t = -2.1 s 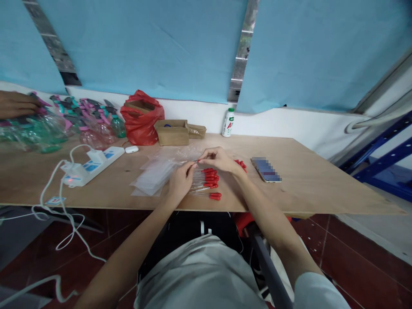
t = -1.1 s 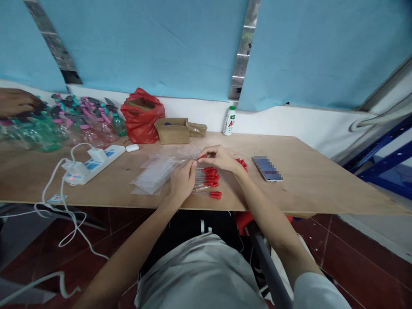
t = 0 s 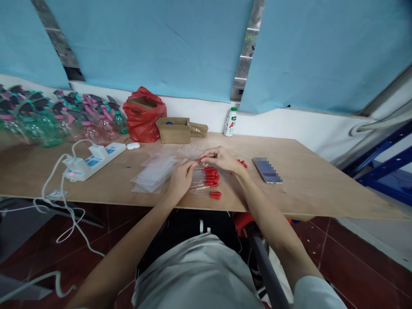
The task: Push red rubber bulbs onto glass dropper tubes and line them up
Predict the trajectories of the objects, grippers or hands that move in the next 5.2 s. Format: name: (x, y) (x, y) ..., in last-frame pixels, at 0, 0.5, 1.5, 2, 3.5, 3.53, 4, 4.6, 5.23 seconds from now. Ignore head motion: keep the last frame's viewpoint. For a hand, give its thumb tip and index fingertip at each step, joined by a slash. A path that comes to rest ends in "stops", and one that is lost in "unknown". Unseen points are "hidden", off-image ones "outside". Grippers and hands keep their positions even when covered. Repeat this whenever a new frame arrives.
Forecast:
glass dropper tube: hidden hidden hidden (206, 154) (197, 158) (197, 158) (194, 158) stops
red rubber bulb: hidden hidden hidden hidden hidden hidden hidden (211, 156) (200, 158)
left hand: (195, 164)/(199, 167) (196, 164)/(199, 168) (199, 168)/(201, 169) (201, 170)/(202, 171) (193, 163)/(197, 162) stops
right hand: (201, 162)/(199, 160) (200, 163)/(198, 161) (206, 168)/(204, 166) (206, 154)/(210, 161) (199, 154)/(200, 154) (201, 152)/(201, 153) (221, 158)/(222, 157) (209, 152)/(209, 153) (201, 159)/(200, 157)

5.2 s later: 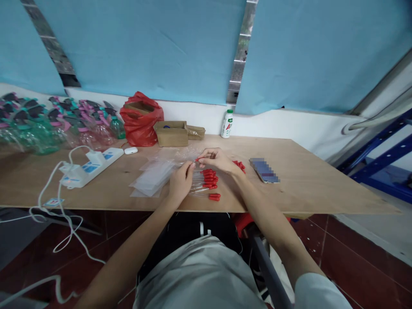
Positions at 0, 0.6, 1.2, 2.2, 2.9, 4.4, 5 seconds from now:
glass dropper tube: (192, 164) (192, 165) (193, 167) (193, 166) (195, 172) (195, 169) (194, 167)
red rubber bulb: (198, 160) (198, 161) (199, 163) (201, 162) (203, 168) (202, 165) (201, 162)
right hand: (199, 162)/(198, 159) (198, 163)/(197, 160) (199, 164)/(197, 162) (200, 166)/(198, 164) (202, 170)/(199, 169) (201, 168)/(199, 166) (201, 167)/(197, 163)

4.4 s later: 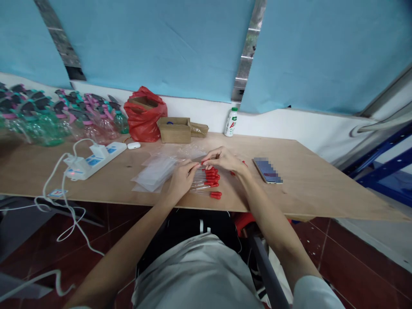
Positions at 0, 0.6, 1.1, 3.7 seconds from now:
right hand: (203, 165)/(201, 163) (203, 164)/(199, 160) (205, 163)/(203, 161) (191, 148)/(188, 148)

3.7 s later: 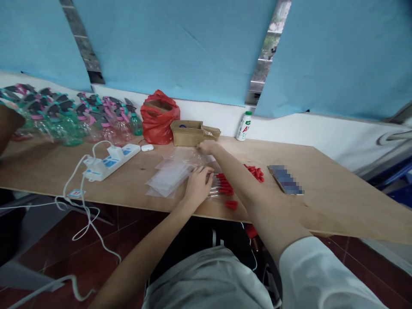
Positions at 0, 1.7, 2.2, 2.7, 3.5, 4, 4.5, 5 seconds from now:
glass dropper tube: hidden hidden hidden hidden (216, 158) (216, 164) (212, 167) (212, 167)
left hand: (211, 174)/(215, 173) (210, 174)/(213, 175) (210, 174)/(214, 173) (211, 172)/(214, 173) (212, 172)/(215, 172) (214, 170)/(216, 164) (209, 169)/(211, 170) (210, 169)/(211, 172)
right hand: (203, 151)/(199, 151) (191, 153)/(189, 153) unknown

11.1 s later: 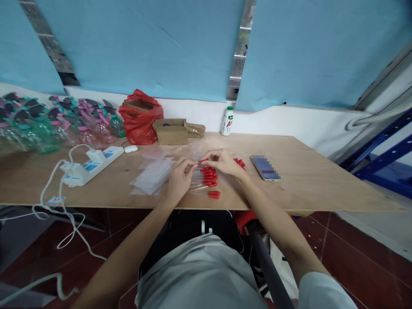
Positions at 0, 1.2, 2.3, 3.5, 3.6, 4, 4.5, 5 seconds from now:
red rubber bulb: (202, 161) (203, 159) (203, 162) (200, 162) (201, 163) (202, 163) (205, 169) (205, 169)
right hand: (201, 164)/(201, 163) (201, 163)/(201, 162) (203, 164)/(203, 164) (202, 163)/(201, 163) (204, 164)/(203, 164) (203, 166)/(201, 163) (205, 162)/(205, 163) (206, 155)/(205, 161)

